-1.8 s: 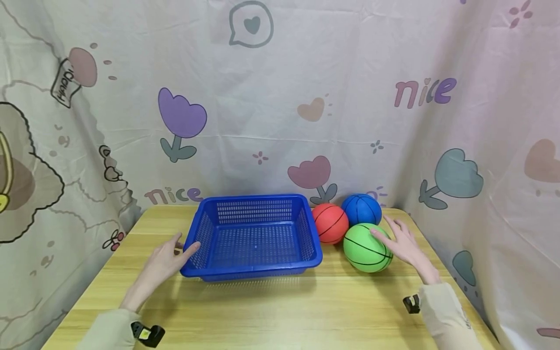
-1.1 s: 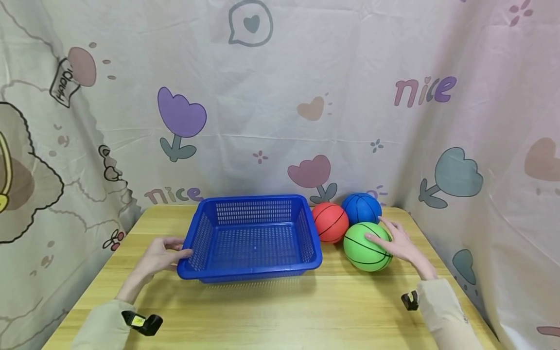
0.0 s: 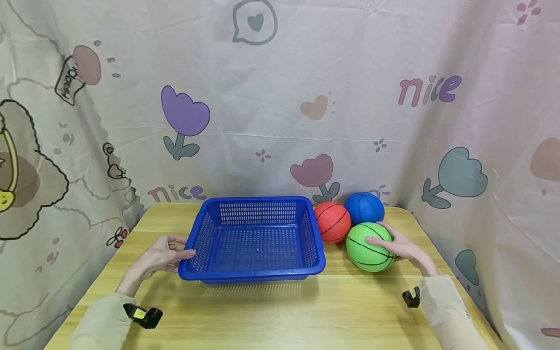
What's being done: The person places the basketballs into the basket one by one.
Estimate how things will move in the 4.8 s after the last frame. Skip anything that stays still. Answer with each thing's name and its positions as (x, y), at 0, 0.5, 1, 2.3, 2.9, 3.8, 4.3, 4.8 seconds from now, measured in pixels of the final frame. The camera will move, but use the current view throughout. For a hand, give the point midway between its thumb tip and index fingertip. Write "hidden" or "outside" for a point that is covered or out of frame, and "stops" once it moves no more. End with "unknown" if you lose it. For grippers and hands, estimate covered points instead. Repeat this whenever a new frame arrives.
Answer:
green basketball: (371, 247) (372, 246) (371, 246) (345, 225) (316, 221) (271, 213) (254, 217) (239, 219)
right hand: (371, 232) (373, 232) (373, 232) (347, 213) (317, 208) (270, 201) (252, 205) (238, 207)

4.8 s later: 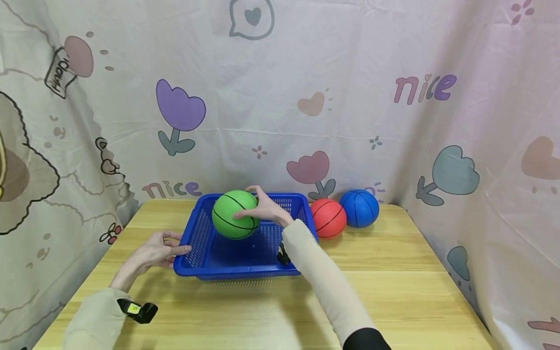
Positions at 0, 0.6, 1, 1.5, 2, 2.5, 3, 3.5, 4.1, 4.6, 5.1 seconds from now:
green basketball: (235, 215) (231, 216) (229, 220) (228, 223) stops
right hand: (234, 203) (228, 205) (225, 209) (223, 212) (222, 212) (223, 214) (223, 214) (229, 210) (282, 192) (324, 202) (330, 209)

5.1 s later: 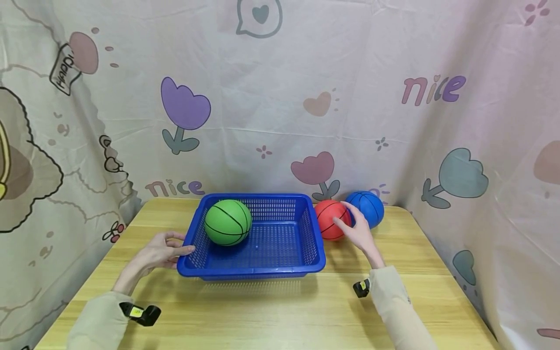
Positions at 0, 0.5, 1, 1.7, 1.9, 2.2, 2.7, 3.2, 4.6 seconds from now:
red basketball: (332, 220) (332, 220) (333, 222) (335, 225) (336, 228) (336, 230) (337, 232) (338, 232) (340, 214)
right hand: (335, 211) (333, 214) (334, 215) (337, 218) (338, 220) (339, 221) (337, 219) (339, 220) (347, 204)

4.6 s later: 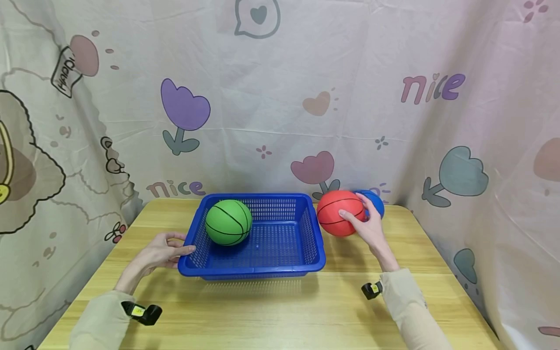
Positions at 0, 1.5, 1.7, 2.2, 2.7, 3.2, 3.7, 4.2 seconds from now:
red basketball: (340, 213) (290, 221) (284, 224) (273, 234) (267, 240) (264, 243) stops
right hand: (346, 203) (288, 211) (281, 214) (270, 223) (263, 229) (260, 232) stops

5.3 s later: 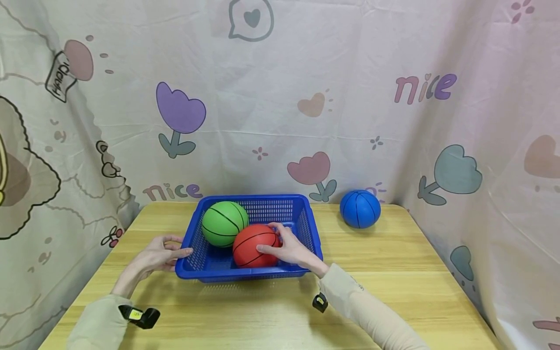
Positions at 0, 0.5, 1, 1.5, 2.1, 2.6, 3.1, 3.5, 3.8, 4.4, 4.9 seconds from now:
right hand: (257, 238) (257, 238) (258, 238) (258, 238) (272, 222) (347, 196) (361, 200) (360, 202) (360, 202) (364, 207) (366, 209)

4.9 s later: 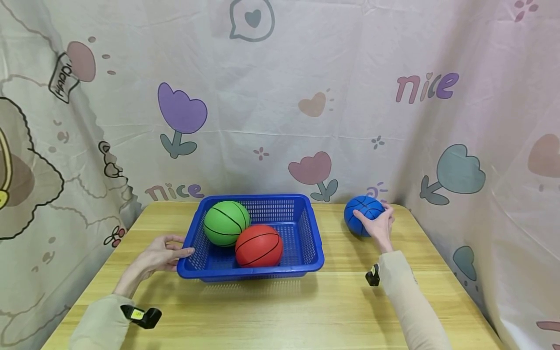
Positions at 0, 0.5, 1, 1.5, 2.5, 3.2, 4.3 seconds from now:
blue basketball: (365, 216) (365, 216) (363, 211) (349, 200) (312, 196) (292, 204) (285, 212)
right hand: (367, 208) (368, 208) (366, 203) (353, 194) (315, 191) (292, 197) (281, 203)

